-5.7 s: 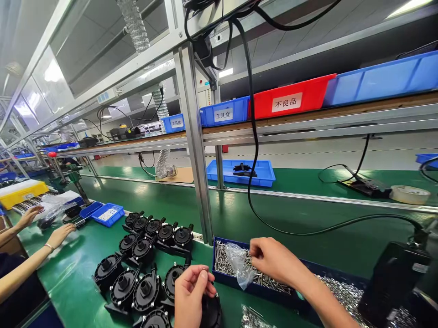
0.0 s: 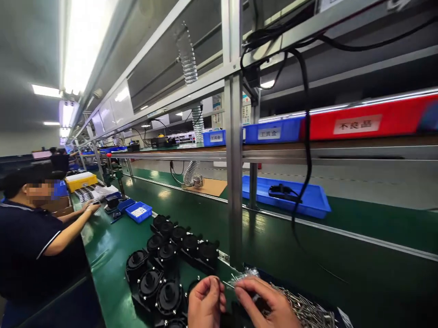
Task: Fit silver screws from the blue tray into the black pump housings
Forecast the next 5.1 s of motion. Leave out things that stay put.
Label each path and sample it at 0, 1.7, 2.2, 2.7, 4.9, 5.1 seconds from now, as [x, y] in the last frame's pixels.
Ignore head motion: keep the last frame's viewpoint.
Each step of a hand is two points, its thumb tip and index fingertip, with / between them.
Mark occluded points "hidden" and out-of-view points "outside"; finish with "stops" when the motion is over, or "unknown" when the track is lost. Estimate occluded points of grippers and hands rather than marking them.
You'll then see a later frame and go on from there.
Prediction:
silver screw: [228, 285] [197, 234] hidden hidden hidden hidden
right hand: [234, 284]/[233, 292] [195, 232]/[197, 235] [185, 232]/[187, 229] [182, 229]/[185, 227] [234, 326]/outside [235, 292]/[229, 297]

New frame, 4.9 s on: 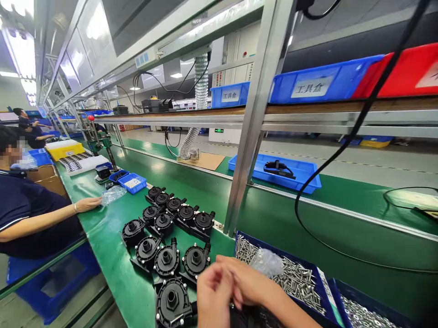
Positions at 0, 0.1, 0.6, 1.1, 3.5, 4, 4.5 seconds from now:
left hand: [236, 270]/[235, 277] [218, 248]/[218, 253] stops
right hand: [227, 283]/[222, 286] [232, 259]/[226, 262] [229, 259]/[221, 260] [229, 254]/[224, 255] unknown

